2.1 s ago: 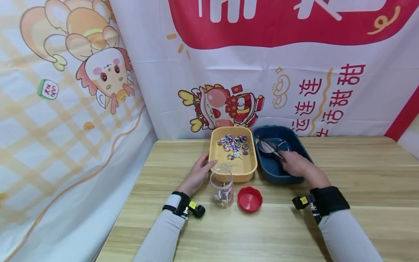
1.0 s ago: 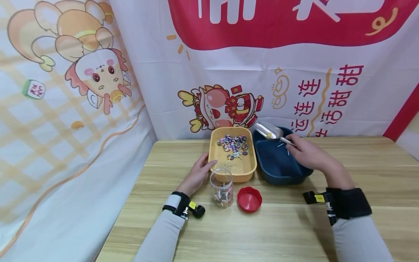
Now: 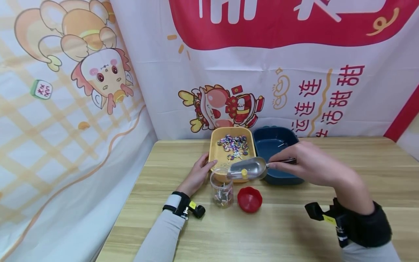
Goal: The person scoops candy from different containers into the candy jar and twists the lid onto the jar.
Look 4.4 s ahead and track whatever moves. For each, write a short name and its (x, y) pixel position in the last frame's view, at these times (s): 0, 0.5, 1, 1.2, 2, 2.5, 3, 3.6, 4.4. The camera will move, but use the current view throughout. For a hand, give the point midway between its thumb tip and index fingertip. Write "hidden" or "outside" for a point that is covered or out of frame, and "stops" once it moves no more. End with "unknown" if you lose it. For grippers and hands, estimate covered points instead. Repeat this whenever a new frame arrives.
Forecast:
metal scoop: (251, 169) (253, 167) (290, 142) (295, 146) (284, 148) (282, 147) (269, 149) (267, 148) (266, 134)
right hand: (266, 167) (268, 165) (301, 148) (303, 153) (292, 157) (288, 157) (273, 159) (275, 159) (275, 145)

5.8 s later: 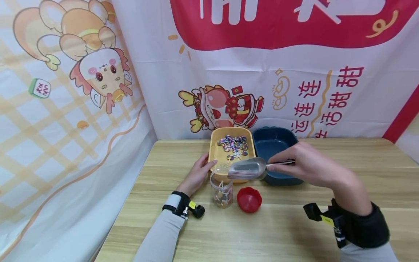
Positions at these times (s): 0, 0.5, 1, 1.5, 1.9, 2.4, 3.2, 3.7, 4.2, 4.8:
metal scoop: (251, 170) (277, 147) (301, 159) (293, 156) (287, 154) (283, 149) (284, 151) (282, 147) (270, 147) (267, 147)
right hand: (264, 170) (289, 152) (306, 161) (300, 160) (293, 157) (290, 155) (290, 156) (285, 156) (277, 157) (270, 157)

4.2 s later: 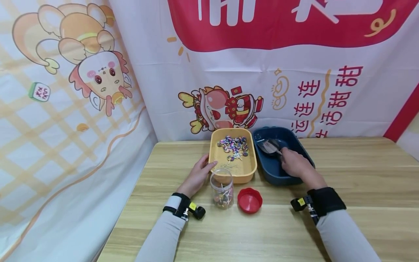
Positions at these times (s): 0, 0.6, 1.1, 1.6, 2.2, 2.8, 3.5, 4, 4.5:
metal scoop: (270, 147) (267, 147) (268, 139) (261, 132) (253, 168) (256, 166) (254, 162) (241, 161) (235, 155)
blue lollipop: hidden (260, 141) (259, 133) (258, 135) (257, 174) hidden hidden hidden hidden
right hand: (277, 158) (271, 157) (273, 150) (271, 141) (267, 167) (269, 166) (261, 162) (246, 161) (241, 157)

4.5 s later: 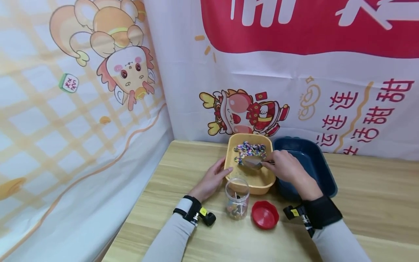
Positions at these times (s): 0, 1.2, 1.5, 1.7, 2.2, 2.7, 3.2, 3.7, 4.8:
metal scoop: (253, 162) (242, 155) (244, 155) (243, 154) (245, 145) (262, 131) (277, 148) (275, 180) (276, 166)
rainbow swirl lollipop: hidden hidden hidden hidden (235, 141) (264, 136) (283, 154) (279, 184) hidden
right hand: (259, 165) (252, 164) (252, 164) (251, 162) (254, 156) (278, 145) (303, 157) (295, 178) (293, 167)

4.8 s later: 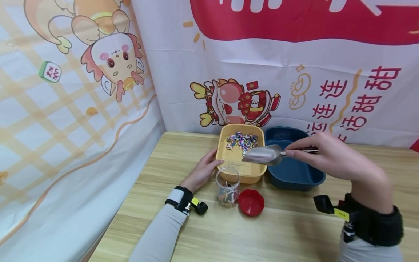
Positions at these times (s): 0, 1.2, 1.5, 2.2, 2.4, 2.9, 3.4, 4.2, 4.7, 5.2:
metal scoop: (266, 155) (244, 150) (240, 150) (236, 148) (235, 146) (237, 134) (250, 119) (260, 152) (258, 168) (260, 162)
rainbow swirl lollipop: hidden hidden hidden hidden (225, 145) (223, 131) (232, 113) (266, 156) (240, 173) hidden
right hand: (282, 156) (251, 153) (246, 153) (244, 152) (246, 150) (250, 141) (267, 129) (285, 151) (275, 162) (279, 158)

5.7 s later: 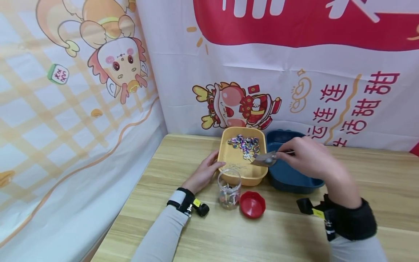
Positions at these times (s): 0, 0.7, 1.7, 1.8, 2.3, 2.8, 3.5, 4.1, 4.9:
metal scoop: (266, 159) (255, 163) (253, 158) (252, 157) (247, 152) (239, 153) (242, 151) (238, 150) (236, 145)
right hand: (272, 158) (260, 166) (258, 161) (257, 159) (251, 157) (246, 159) (252, 160) (246, 158) (243, 156)

